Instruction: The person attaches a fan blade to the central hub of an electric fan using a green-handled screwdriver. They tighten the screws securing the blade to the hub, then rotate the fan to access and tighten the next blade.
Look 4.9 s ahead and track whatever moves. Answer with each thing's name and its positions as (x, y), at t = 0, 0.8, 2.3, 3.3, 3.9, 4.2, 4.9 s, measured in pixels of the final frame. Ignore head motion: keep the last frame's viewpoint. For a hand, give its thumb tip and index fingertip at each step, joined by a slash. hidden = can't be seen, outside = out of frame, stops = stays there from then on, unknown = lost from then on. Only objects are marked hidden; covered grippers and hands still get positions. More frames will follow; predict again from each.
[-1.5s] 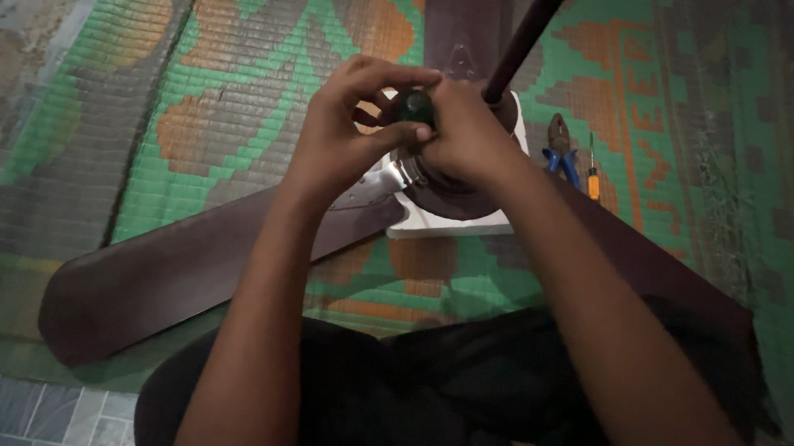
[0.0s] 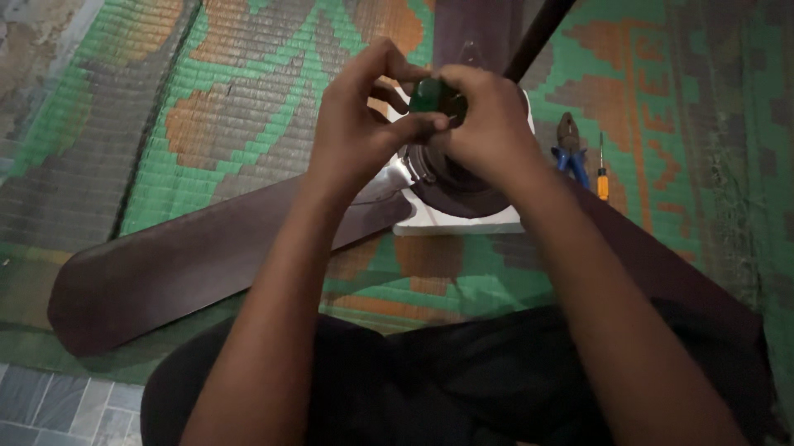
green-handled screwdriver: (428, 98) (430, 101) (439, 102) (437, 108) (441, 114) stops
left hand: (450, 123)/(408, 85) (441, 126)/(437, 76) (456, 126)/(424, 88) (451, 132)/(424, 92) (452, 138)/(445, 101) (452, 145)/(445, 108) (450, 144)/(435, 95)
right hand: (420, 132)/(432, 89) (433, 130)/(431, 94) (410, 133)/(422, 91) (417, 136)/(428, 78) (432, 141)/(424, 84) (413, 140)/(434, 85) (419, 160)/(428, 89)

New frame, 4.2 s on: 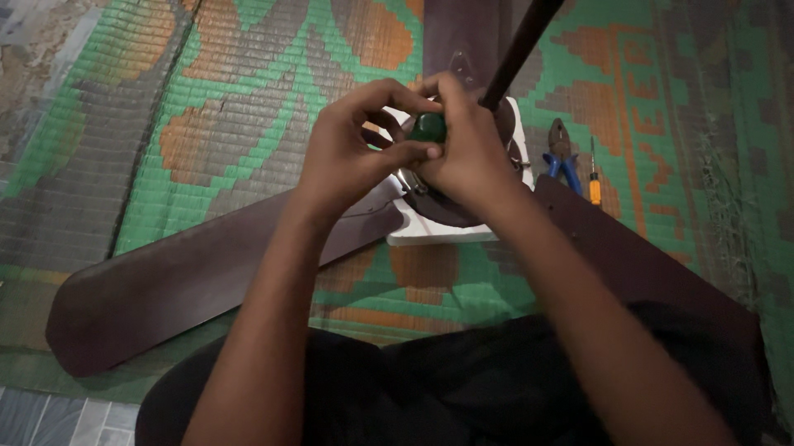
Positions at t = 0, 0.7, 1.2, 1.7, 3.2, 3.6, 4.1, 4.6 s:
green-handled screwdriver: (428, 129) (426, 131) (421, 124) (425, 128) (359, 71) (360, 73) (365, 74) (365, 77)
left hand: (436, 154)/(428, 119) (433, 154)/(417, 107) (438, 150)/(434, 100) (427, 155)/(406, 124) (371, 72)/(347, 34) (373, 76)/(350, 38) (377, 78)/(355, 40) (378, 79)/(357, 44)
right hand: (400, 151)/(418, 97) (406, 169)/(412, 100) (412, 158)/(416, 101) (405, 154)/(425, 128) (393, 169)/(391, 168) (388, 171)/(397, 153) (388, 169)/(390, 157) (390, 177)/(389, 156)

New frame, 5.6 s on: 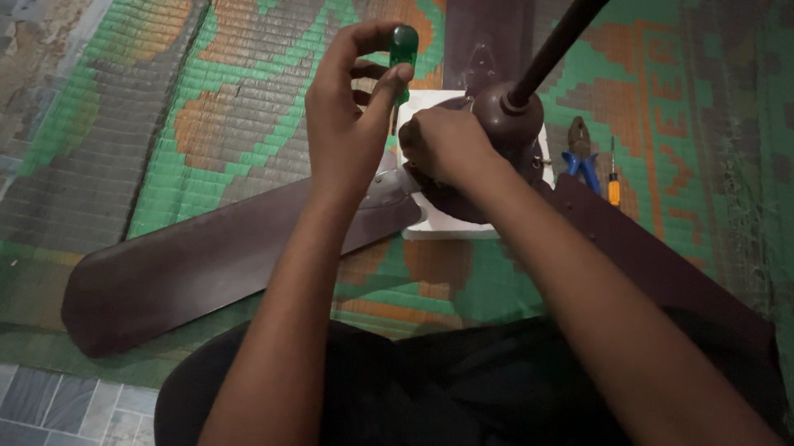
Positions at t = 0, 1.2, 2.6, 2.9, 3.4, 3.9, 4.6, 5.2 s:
green-handled screwdriver: (402, 67) (398, 68) (664, 57) (597, 65) (553, 88) (543, 90) stops
brown fan blade: (226, 256) (226, 256) (226, 256) (226, 256) (270, 242) stops
white foam block: (447, 227) (447, 227) (447, 227) (447, 227) (447, 227) (487, 228) (483, 230) (480, 224)
left hand: (412, 71)/(395, 31) (408, 71)/(391, 33) (461, 180)/(386, 92) (455, 250)/(384, 128) (437, 254)/(393, 145) (433, 237)/(395, 140) (427, 237)/(403, 136) (427, 228)/(396, 161)
right hand: (416, 147)/(416, 153) (420, 143)/(419, 143) (616, 49)/(615, 78) (586, 91)/(578, 88) (556, 115)/(555, 96) (526, 111)/(526, 81) (531, 114)/(531, 103) (546, 117)/(535, 92)

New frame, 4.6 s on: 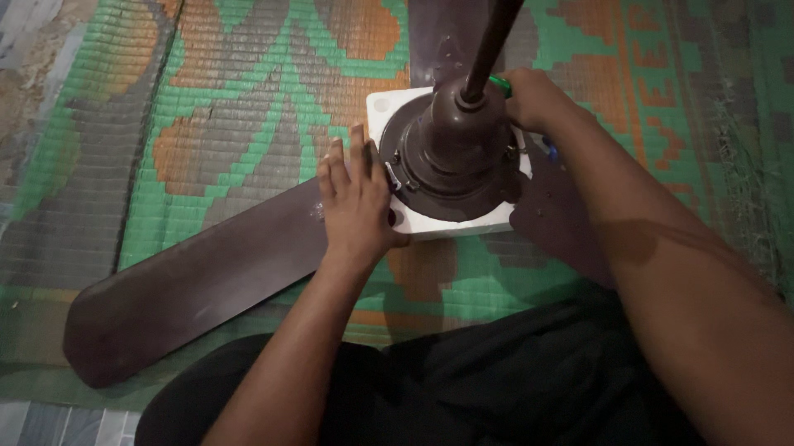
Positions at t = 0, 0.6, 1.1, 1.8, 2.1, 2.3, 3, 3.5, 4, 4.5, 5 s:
green-handled screwdriver: (501, 85) (507, 85) (510, 88) (514, 103) (514, 108) (515, 112) (519, 125) (519, 122) (557, 142) (583, 178) (656, 145)
brown fan blade: (223, 268) (223, 263) (219, 261) (214, 258) (211, 258) (212, 258) (210, 259) (210, 255) (209, 252) (202, 241) (191, 245)
brown fan blade: (573, 233) (573, 233) (573, 233) (573, 233) (573, 233) (573, 233) (573, 233) (573, 233) (573, 233) (685, 287) (697, 253)
white foam block: (454, 228) (453, 222) (453, 221) (444, 225) (439, 227) (440, 227) (436, 233) (431, 229) (425, 225) stops
left hand: (402, 241)/(365, 142) (401, 231)/(361, 167) (397, 230)/(373, 174) (380, 225)/(371, 166) (378, 215)/(371, 158) (375, 217)/(369, 158) (359, 204)/(368, 149) (353, 210)/(331, 146) (363, 212)/(330, 156) (327, 177)/(322, 139) (323, 166)/(328, 147)
right hand: (495, 107)/(494, 95) (510, 108)/(497, 84) (512, 108)/(496, 79) (519, 122)/(510, 96) (521, 126)/(513, 103) (525, 129)/(517, 107) (532, 148)/(527, 119) (522, 142)/(525, 112) (552, 166)/(565, 160) (568, 212)/(566, 197) (624, 173)/(651, 118)

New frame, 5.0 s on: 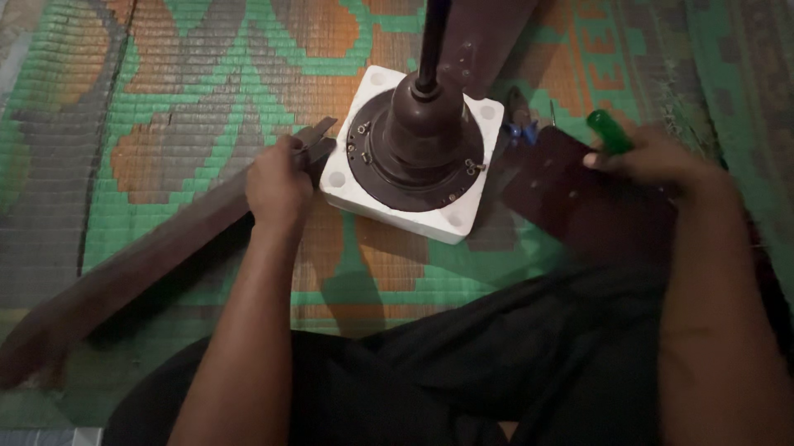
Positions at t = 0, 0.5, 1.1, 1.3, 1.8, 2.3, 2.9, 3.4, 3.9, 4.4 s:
green-handled screwdriver: (610, 134) (583, 126) (545, 99) (527, 91) (498, 100) (498, 118) (502, 149) (512, 156) (505, 164) (487, 188)
brown fan blade: (614, 217) (610, 215) (580, 239) stops
white foam block: (395, 218) (395, 218) (395, 218) (395, 218) (398, 219) (392, 224) (407, 227) (408, 229) (411, 231) (413, 224)
left hand: (294, 165)/(298, 146) (296, 168)/(299, 157) (301, 153)/(294, 152) (310, 190)/(307, 209) (369, 229)/(360, 219) (351, 197)/(346, 201) (332, 165)/(323, 152) (363, 187)/(345, 186) (372, 206)/(345, 190) (353, 183)/(327, 154)
right hand: (583, 161)/(606, 109) (568, 153)/(587, 143) (532, 120)/(537, 109) (513, 104)/(526, 94) (486, 117)/(496, 107) (492, 135)/(505, 127) (491, 167)/(515, 161) (501, 176)/(519, 184) (498, 184)/(516, 189) (481, 206)/(503, 220)

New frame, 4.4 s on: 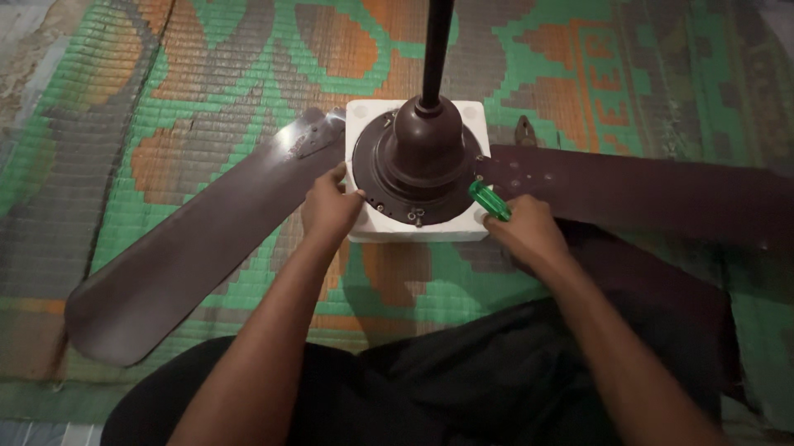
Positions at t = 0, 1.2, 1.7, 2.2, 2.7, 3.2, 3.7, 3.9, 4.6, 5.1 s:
green-handled screwdriver: (491, 202) (492, 202) (493, 204) (582, 139) (594, 113) (578, 101) (531, 92) (526, 102) (520, 113) (518, 112)
left hand: (363, 193)/(340, 165) (389, 204)/(351, 173) (384, 202)/(350, 166) (386, 203)/(353, 165) (387, 206)/(352, 165) (366, 186)/(348, 156) (381, 115)/(388, 105) (421, 147)/(436, 134) (409, 160)/(435, 142) (388, 157)/(414, 133)
right hand: (485, 220)/(506, 234) (479, 218)/(497, 235) (479, 220)/(499, 238) (566, 147)/(565, 160) (588, 110)/(600, 107) (568, 96)/(589, 82) (523, 94)/(542, 75) (513, 108)/(531, 91) (508, 118)/(525, 95) (510, 124)/(511, 102)

